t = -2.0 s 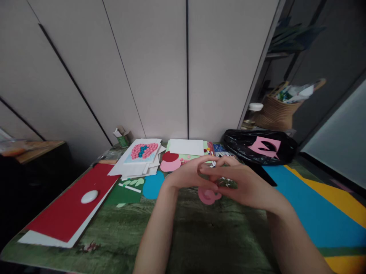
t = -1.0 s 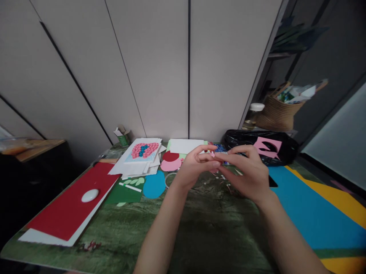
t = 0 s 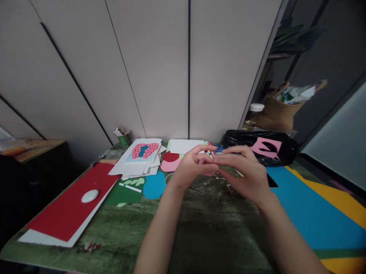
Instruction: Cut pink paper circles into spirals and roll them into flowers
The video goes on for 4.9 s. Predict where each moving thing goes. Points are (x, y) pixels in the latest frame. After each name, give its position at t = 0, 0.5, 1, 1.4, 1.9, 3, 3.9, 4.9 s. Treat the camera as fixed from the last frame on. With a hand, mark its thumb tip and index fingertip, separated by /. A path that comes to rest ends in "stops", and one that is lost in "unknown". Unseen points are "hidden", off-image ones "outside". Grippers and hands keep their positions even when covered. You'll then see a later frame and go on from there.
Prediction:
pink paper spiral: (210, 169) (211, 178) (212, 165) (211, 167) (210, 171) (216, 172) (214, 177) (213, 179)
left hand: (220, 169)/(216, 150) (219, 167)/(217, 150) (218, 163)/(214, 150) (218, 165)/(214, 149) (218, 168)/(214, 151) (223, 168)/(219, 148) (219, 177)/(218, 151) (218, 182)/(221, 155)
right hand: (219, 165)/(212, 161) (218, 167)/(213, 159) (219, 163)/(219, 161) (218, 164)/(217, 160) (217, 167)/(212, 160) (219, 165)/(217, 164) (220, 172)/(214, 168) (217, 177)/(209, 173)

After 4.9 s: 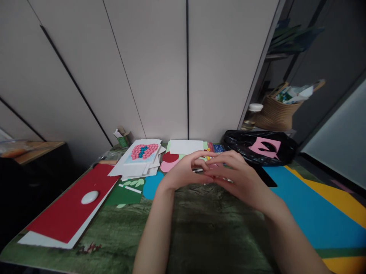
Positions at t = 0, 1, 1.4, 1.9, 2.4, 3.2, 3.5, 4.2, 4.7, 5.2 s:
pink paper spiral: (210, 179) (213, 179) (216, 185) (213, 169) (212, 188) (210, 173) (208, 181) (211, 170) (211, 171) (205, 179)
left hand: (215, 183)/(218, 156) (217, 178)/(216, 153) (215, 177)/(217, 154) (218, 164)/(214, 147) (213, 187)/(217, 156) (217, 172)/(213, 146) (211, 180)/(212, 150) (216, 164)/(212, 146) (218, 171)/(213, 150) (209, 177)/(210, 157)
right hand: (214, 178)/(205, 174) (215, 172)/(208, 167) (214, 174)/(210, 170) (216, 164)/(216, 160) (211, 181)/(202, 178) (215, 166)/(212, 165) (213, 175)/(207, 172) (213, 161)/(210, 160) (212, 164)/(212, 163) (207, 172)/(203, 168)

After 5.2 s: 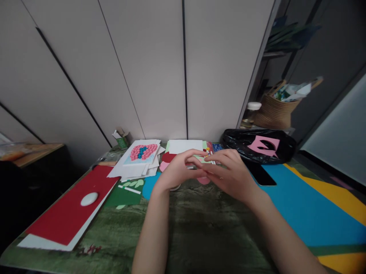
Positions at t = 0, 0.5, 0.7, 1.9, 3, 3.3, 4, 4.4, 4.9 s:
pink paper spiral: (204, 179) (205, 173) (208, 179) (214, 163) (214, 161) (213, 165) (216, 172) (221, 181) (221, 174)
left hand: (208, 176)/(209, 156) (210, 167)/(208, 150) (212, 176)/(211, 152) (217, 173)/(215, 152) (213, 162)/(212, 146) (213, 175)/(211, 149) (220, 159)/(213, 146) (218, 184)/(219, 158) (219, 168)/(216, 149)
right hand: (206, 171)/(202, 168) (209, 166)/(204, 163) (208, 173)/(201, 173) (214, 166)/(207, 165) (212, 163)/(207, 157) (211, 171)/(203, 165) (219, 158)/(215, 154) (216, 178)/(208, 176) (217, 167)/(212, 163)

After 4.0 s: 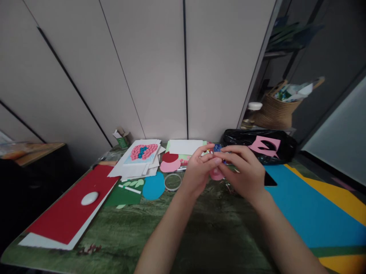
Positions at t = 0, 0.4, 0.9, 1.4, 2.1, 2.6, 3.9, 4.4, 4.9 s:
pink paper spiral: (217, 172) (222, 181) (222, 174) (223, 165) (220, 175) (219, 168) (216, 166) (216, 179) (221, 162)
left hand: (221, 159)/(214, 147) (219, 184)/(220, 158) (220, 168)/(217, 149) (219, 164)/(215, 148) (219, 171)/(217, 151) (219, 168)/(215, 148) (217, 168)/(213, 147) (216, 185)/(218, 157) (218, 161)/(216, 146)
right hand: (220, 159)/(216, 155) (217, 178)/(209, 176) (218, 167)/(213, 163) (217, 163)/(214, 159) (217, 168)/(211, 166) (218, 165)/(213, 163) (219, 167)/(215, 163) (216, 180)/(206, 176) (218, 162)/(215, 157)

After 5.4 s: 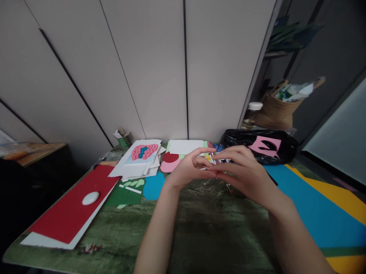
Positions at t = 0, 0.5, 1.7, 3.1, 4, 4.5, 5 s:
pink paper spiral: (216, 173) (217, 177) (214, 177) (212, 160) (214, 158) (208, 159) (208, 160)
left hand: (217, 177)/(216, 152) (216, 182)/(220, 156) (215, 183)/(218, 156) (216, 164)/(208, 145) (217, 163)/(211, 145) (212, 163)/(214, 147) (210, 164)/(215, 147)
right hand: (217, 174)/(210, 168) (216, 179)/(205, 175) (214, 179)/(207, 175) (218, 163)/(216, 158) (221, 162)/(223, 159) (219, 164)/(215, 162) (218, 166)/(215, 167)

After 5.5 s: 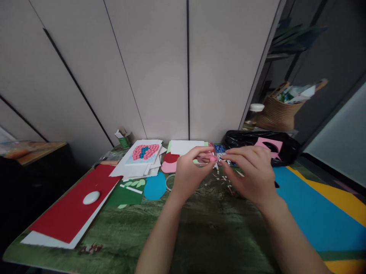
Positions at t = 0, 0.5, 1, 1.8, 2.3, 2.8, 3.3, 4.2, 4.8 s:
pink paper spiral: (212, 158) (217, 160) (219, 162) (215, 165) (216, 166) (218, 168) (221, 181) (229, 163) (222, 172)
left hand: (215, 160)/(214, 149) (221, 162)/(216, 149) (220, 164)/(220, 150) (214, 168)/(221, 162) (220, 169)/(219, 157) (224, 171)/(222, 156) (223, 182)/(226, 163) (231, 163)/(224, 148) (224, 176)/(222, 151)
right hand: (223, 163)/(222, 159) (224, 162)/(225, 163) (226, 163)/(228, 166) (223, 166)/(221, 168) (223, 169)/(218, 165) (225, 172)/(218, 166) (223, 178)/(216, 175) (230, 164)/(224, 158) (226, 172)/(220, 167)

